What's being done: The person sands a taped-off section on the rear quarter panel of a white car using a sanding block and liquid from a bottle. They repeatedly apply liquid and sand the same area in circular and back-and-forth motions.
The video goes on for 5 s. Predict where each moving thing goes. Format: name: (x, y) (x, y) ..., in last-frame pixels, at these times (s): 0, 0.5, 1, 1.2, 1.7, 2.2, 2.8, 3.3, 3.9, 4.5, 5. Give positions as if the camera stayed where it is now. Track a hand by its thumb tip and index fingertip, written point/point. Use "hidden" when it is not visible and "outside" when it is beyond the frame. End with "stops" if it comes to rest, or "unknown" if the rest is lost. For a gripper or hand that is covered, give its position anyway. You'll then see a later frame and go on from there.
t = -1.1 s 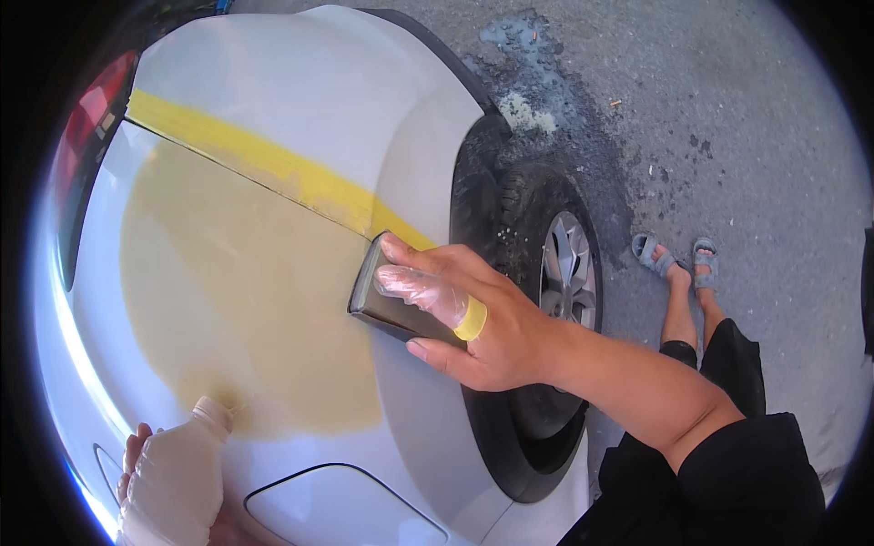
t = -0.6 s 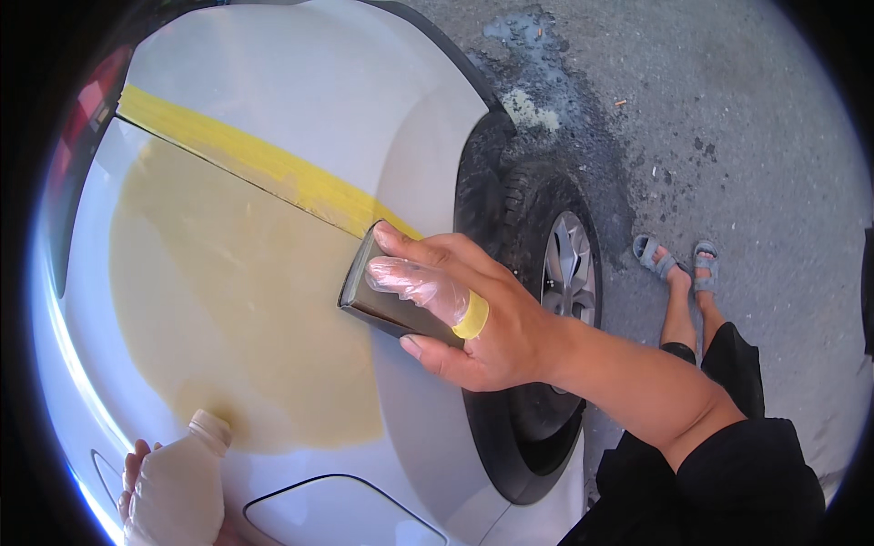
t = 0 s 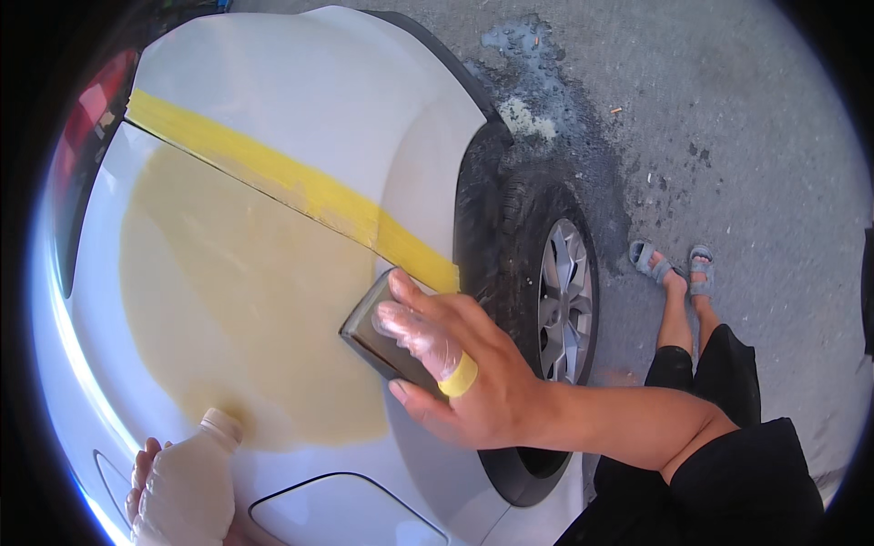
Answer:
dark gray sanding block: (400, 337) (382, 284) (389, 373) (389, 340) (390, 273) (389, 376) (397, 386) (379, 281) (379, 282) (381, 298) (409, 416)
right hand: (403, 380)/(383, 297) (403, 338)/(366, 258) (401, 418)/(368, 359) (405, 392)/(365, 314) (389, 320)/(386, 234) (391, 419)/(376, 340) (402, 424)/(362, 379) (412, 344)/(360, 262) (397, 337)/(353, 274) (403, 365)/(362, 303) (422, 449)/(383, 415)

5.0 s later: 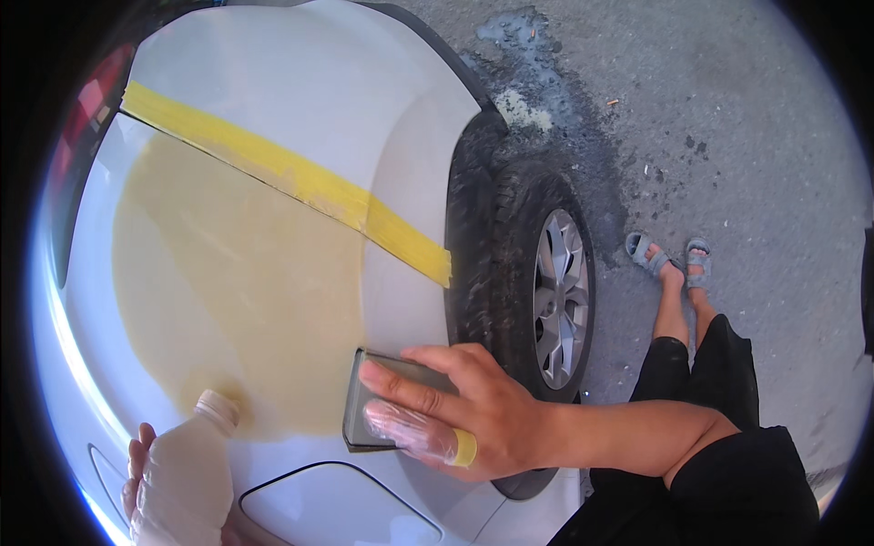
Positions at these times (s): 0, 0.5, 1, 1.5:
dark gray sanding block: (400, 403) (394, 300) (405, 429) (376, 325)
left hand: (203, 537)/(119, 447) (144, 525)/(112, 436) outside/(120, 450) (204, 538)/(113, 435)
right hand: (414, 437)/(373, 401) (397, 361)/(379, 280) (406, 474)/(389, 405) (381, 377)/(374, 280)

